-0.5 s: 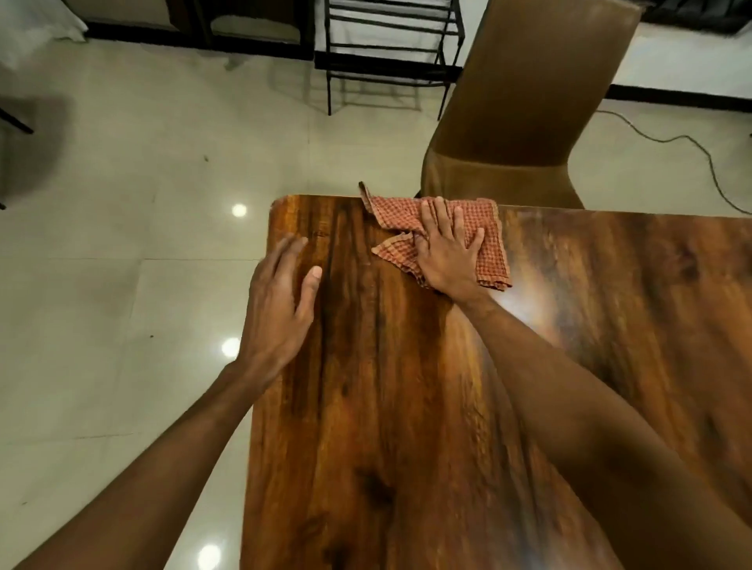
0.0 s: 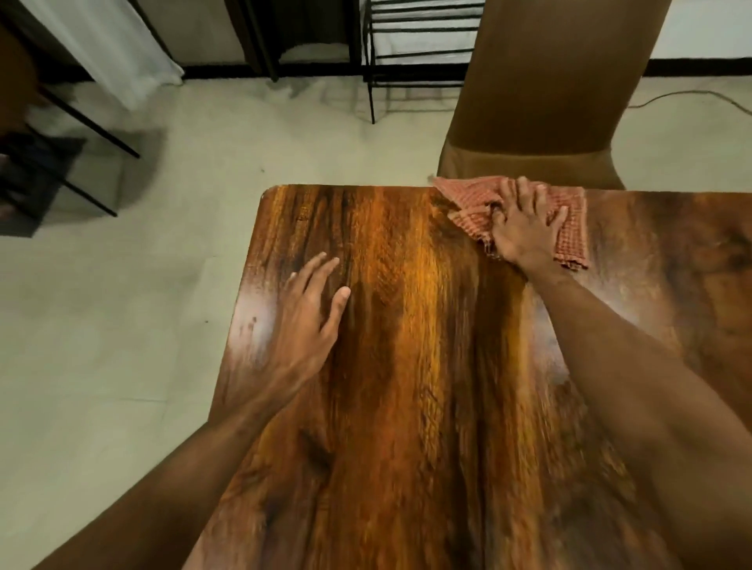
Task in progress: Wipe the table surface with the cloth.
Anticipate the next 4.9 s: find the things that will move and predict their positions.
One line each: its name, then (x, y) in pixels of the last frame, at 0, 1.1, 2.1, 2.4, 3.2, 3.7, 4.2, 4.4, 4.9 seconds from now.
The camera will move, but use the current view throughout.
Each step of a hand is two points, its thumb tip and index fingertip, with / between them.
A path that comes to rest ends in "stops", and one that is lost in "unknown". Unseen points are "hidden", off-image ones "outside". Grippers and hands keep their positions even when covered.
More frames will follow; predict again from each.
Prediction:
red checkered cloth: (517, 219) (302, 481) outside (506, 530) (236, 569) (281, 312) (293, 216) (372, 219) (366, 413)
left hand: (343, 288)/(337, 261) (184, 553)/(192, 496) outside outside/(254, 514) outside/(91, 557) (153, 444)/(158, 410) (139, 364)/(161, 338) (129, 355)/(148, 328) (181, 443)/(194, 397)
right hand: (497, 212)/(507, 183) (235, 555)/(245, 485) outside (456, 539)/(473, 481) outside (258, 341)/(250, 300) (262, 224)/(267, 193) (345, 211)/(362, 185) (328, 436)/(353, 390)

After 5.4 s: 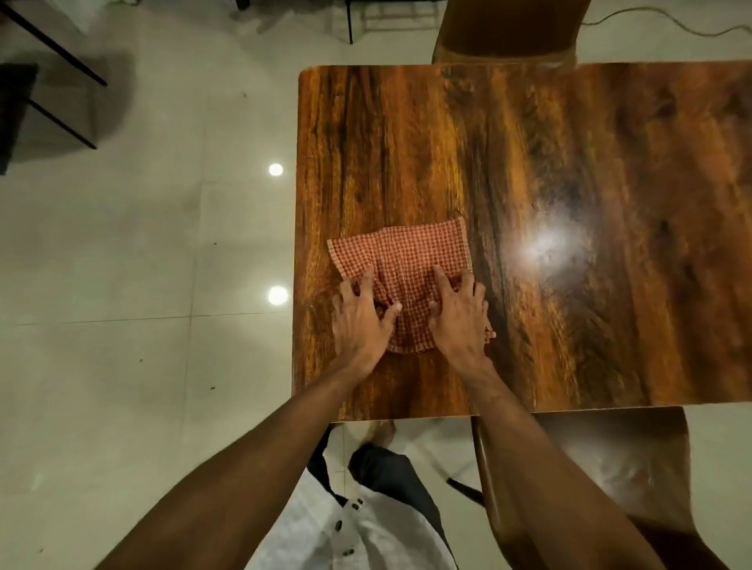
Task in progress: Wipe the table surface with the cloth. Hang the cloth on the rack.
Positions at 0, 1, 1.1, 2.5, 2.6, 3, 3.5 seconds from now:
red checkered cloth: (408, 283) (216, 96) (207, 62) outside outside outside outside
left hand: (397, 302)/(367, 267) (148, 50)/(165, 47) (139, 14)/(153, 8) outside outside outside outside
right hand: (435, 304)/(444, 270) (261, 84)/(268, 67) (249, 48)/(259, 29) outside outside outside outside

